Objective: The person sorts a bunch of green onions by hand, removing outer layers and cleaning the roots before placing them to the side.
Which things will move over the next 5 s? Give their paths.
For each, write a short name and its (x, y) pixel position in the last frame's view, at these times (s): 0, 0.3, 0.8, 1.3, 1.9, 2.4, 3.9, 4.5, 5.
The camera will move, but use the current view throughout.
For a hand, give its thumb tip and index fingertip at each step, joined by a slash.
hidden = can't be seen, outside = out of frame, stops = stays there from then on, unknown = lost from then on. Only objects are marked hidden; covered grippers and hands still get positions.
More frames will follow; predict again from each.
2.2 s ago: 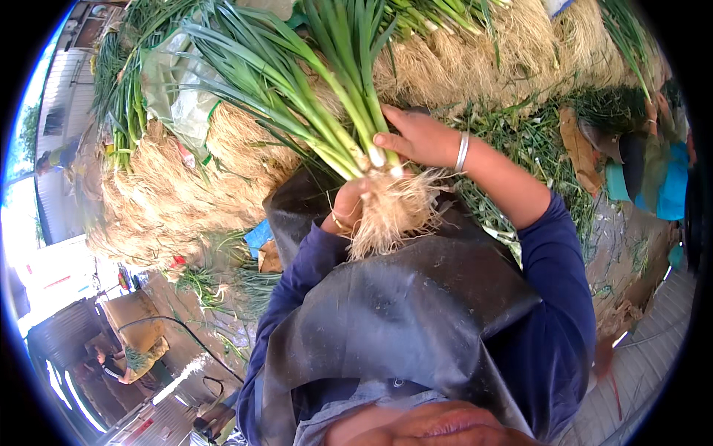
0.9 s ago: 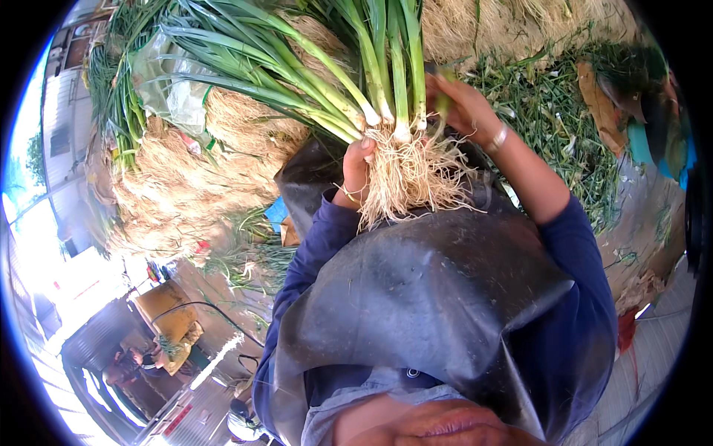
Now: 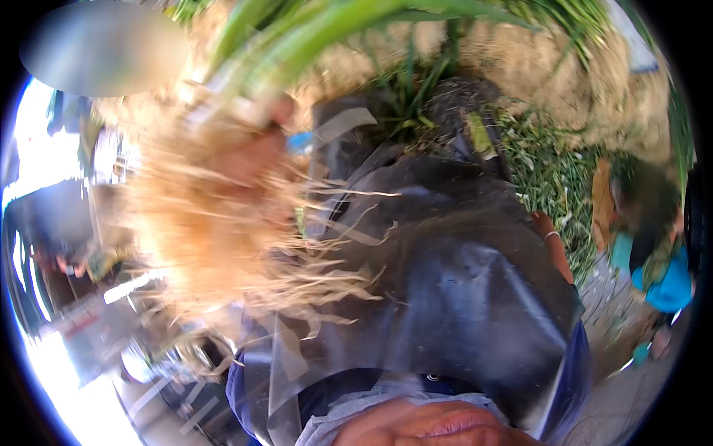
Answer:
bunch of green onions: (262, 72) (117, 344) (181, 303) (219, 255) (240, 199) (240, 199) hidden hidden hidden
bunch of green onions: hidden hidden hidden hidden hidden hidden (481, 52) (478, 58) (496, 62)
left hand: (212, 148)/(246, 118) (130, 284)/(128, 258) (196, 261)/(194, 242) (281, 227)/(286, 221) (309, 220)/(306, 216) (269, 128)/(266, 123) (469, 114)/(460, 103) (472, 116)/(467, 113) (481, 118)/(473, 110)
right hand: (525, 211)/(526, 212) (513, 181)/(513, 181) (511, 166)/(512, 165) (522, 168)/(524, 167) (547, 155)/(552, 158) (596, 47)/(595, 41) (495, 99)/(498, 112) (496, 114)/(495, 126) (488, 114)/(488, 109)

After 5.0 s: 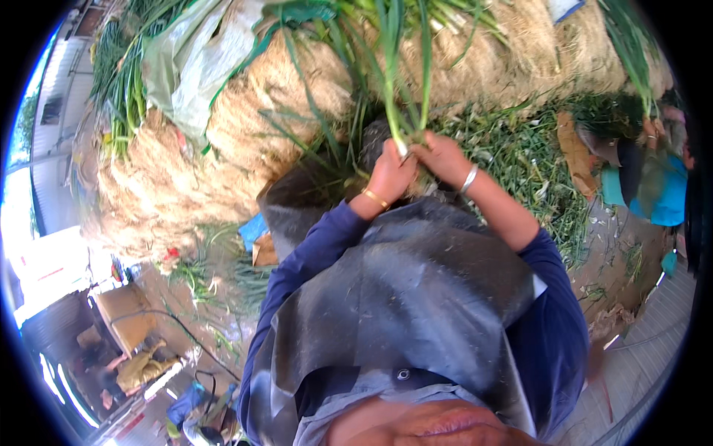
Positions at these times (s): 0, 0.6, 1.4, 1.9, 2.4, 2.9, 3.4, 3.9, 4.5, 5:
bunch of green onions: (403, 89) (335, 80) (383, 96) (379, 95) (398, 99) (345, 89) (346, 89) (372, 106) (375, 108) (372, 112)
green onion with roots: hidden hidden hidden hidden hidden hidden (433, 12) (407, 79) hidden hidden
left hand: (409, 153)/(399, 148) (371, 153)/(379, 164) (401, 150)/(402, 148) (386, 146)/(390, 143) (408, 157)/(407, 158) (374, 151)/(377, 148) (374, 135)/(380, 136) (402, 158)/(394, 154) (394, 161)/(397, 165) (392, 158)/(403, 150)
right hand: (413, 149)/(414, 140) (509, 69)/(510, 55) (404, 119)/(413, 116) (402, 128)/(400, 135) (411, 119)/(422, 127) (487, 162)/(486, 152) (458, 47)/(465, 49) (408, 119)/(417, 121) (413, 106)/(401, 101) (424, 170)/(431, 184)

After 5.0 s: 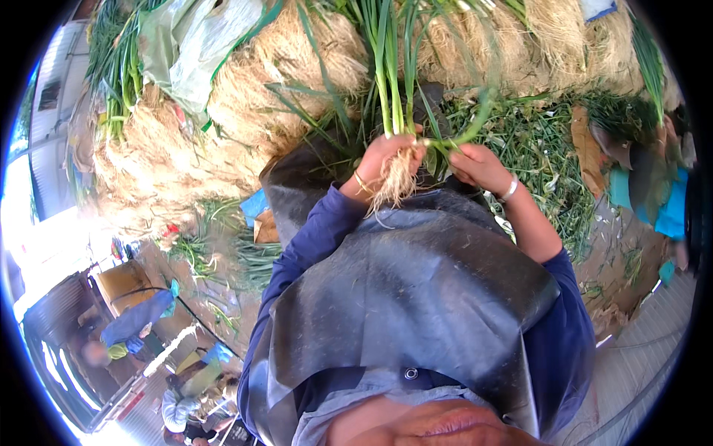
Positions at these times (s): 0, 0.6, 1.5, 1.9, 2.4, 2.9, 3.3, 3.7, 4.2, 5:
bunch of green onions: (394, 89) (337, 70) (395, 77) (410, 76) (393, 75) (385, 74) (395, 75) (399, 83) (398, 81) (394, 67)
left hand: (415, 141)/(425, 132) (331, 131)/(362, 80) (422, 129)/(416, 113) (422, 129)/(421, 121) (409, 128)/(413, 123) (402, 117)/(407, 114) (408, 123)/(413, 118) (417, 130)/(420, 122) (420, 135)/(416, 126) (398, 128)/(426, 100)
right hand: (447, 156)/(452, 171) (525, 151)/(524, 146) (419, 78)/(438, 85) (472, 141)/(478, 139) (432, 141)/(449, 147) (452, 144)/(460, 159) (434, 120)/(440, 124) (483, 155)/(487, 140) (424, 125)/(426, 117) (488, 29)/(494, 29)

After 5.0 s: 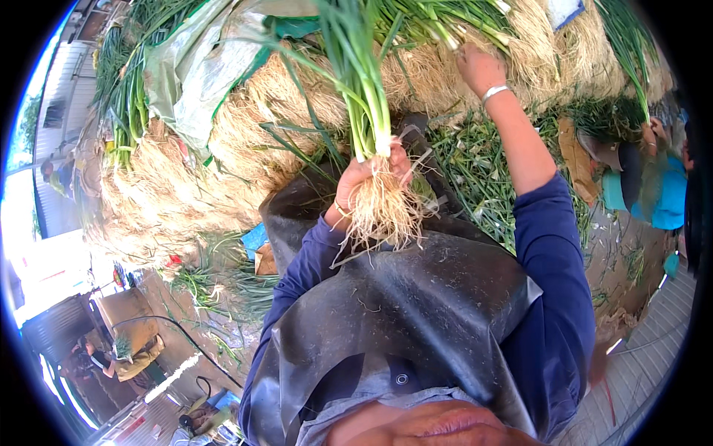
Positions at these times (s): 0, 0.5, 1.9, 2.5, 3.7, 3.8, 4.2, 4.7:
bunch of green onions: (368, 106) (388, 110) (374, 119) (382, 120) (336, 120) (333, 119) (360, 111) (377, 117)
green onion with roots: hidden hidden hidden hidden hidden hidden (426, 35) (433, 101)
left hand: (373, 160)/(399, 133) (399, 165)/(414, 158) (372, 162)/(393, 161) (384, 165)/(397, 165) (334, 177)/(366, 144) (330, 171)/(364, 137) (361, 159)/(385, 150) (384, 170)/(411, 160)
right hand: (458, 57)/(464, 55) (406, 114)/(420, 122) (451, 174)/(450, 167) (416, 155)/(414, 156) (473, 168)/(472, 161) (497, 118)/(488, 103) (467, 84)/(467, 78) (434, 146)/(427, 142)

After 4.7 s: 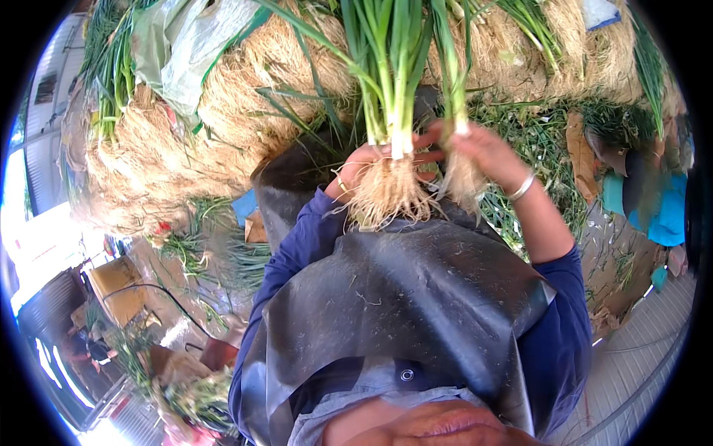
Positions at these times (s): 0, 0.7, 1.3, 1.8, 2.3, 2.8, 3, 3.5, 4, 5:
bunch of green onions: (390, 89) (405, 103) (400, 101) (394, 75) (395, 82) (395, 94) (402, 95) (396, 75) (394, 73) (414, 103)
green onion with roots: hidden hidden hidden (520, 22) (475, 53) hidden hidden hidden hidden hidden
left hand: (393, 149)/(423, 139) (411, 157)/(426, 154) (397, 170)/(429, 165) (392, 149)/(418, 137) (402, 151)/(426, 134) (393, 147)/(413, 138) (395, 149)/(417, 141) (389, 153)/(415, 148) (387, 151)/(421, 149) (407, 154)/(418, 151)
right hand: (451, 127)/(441, 120) (444, 164)/(451, 174) (465, 126)/(454, 135) (538, 58)/(545, 52) (476, 73)/(477, 80) (454, 152)/(459, 164) (485, 175)/(488, 166) (418, 134)/(427, 137) (521, 6)/outside (457, 169)/(460, 182)

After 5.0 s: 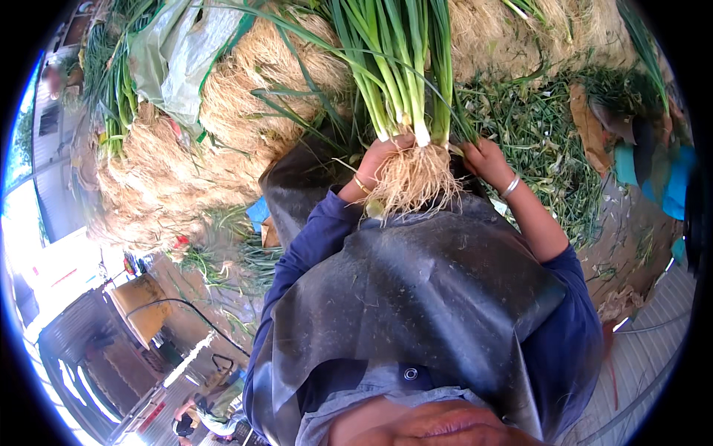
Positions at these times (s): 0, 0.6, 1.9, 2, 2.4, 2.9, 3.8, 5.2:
bunch of green onions: (407, 84) (395, 78) (386, 84) (392, 90) (395, 80) (346, 67) (387, 76) (381, 66)
green onion with roots: hidden hidden hidden hidden hidden outside (439, 61) (445, 52)
left hand: (405, 134)/(417, 131) (383, 131)/(408, 126) (362, 129)/(398, 122) (359, 125)/(405, 119) (380, 129)/(419, 133) (350, 127)/(376, 122) (380, 133)/(425, 131) (375, 120)/(410, 112)
right hand: (460, 147)/(465, 161) (435, 92)/(428, 88) (436, 141)/(433, 150) (451, 157)/(448, 165) (461, 155)/(459, 125) (545, 8)/outside (425, 87)/(412, 98) (434, 106)/(430, 109)

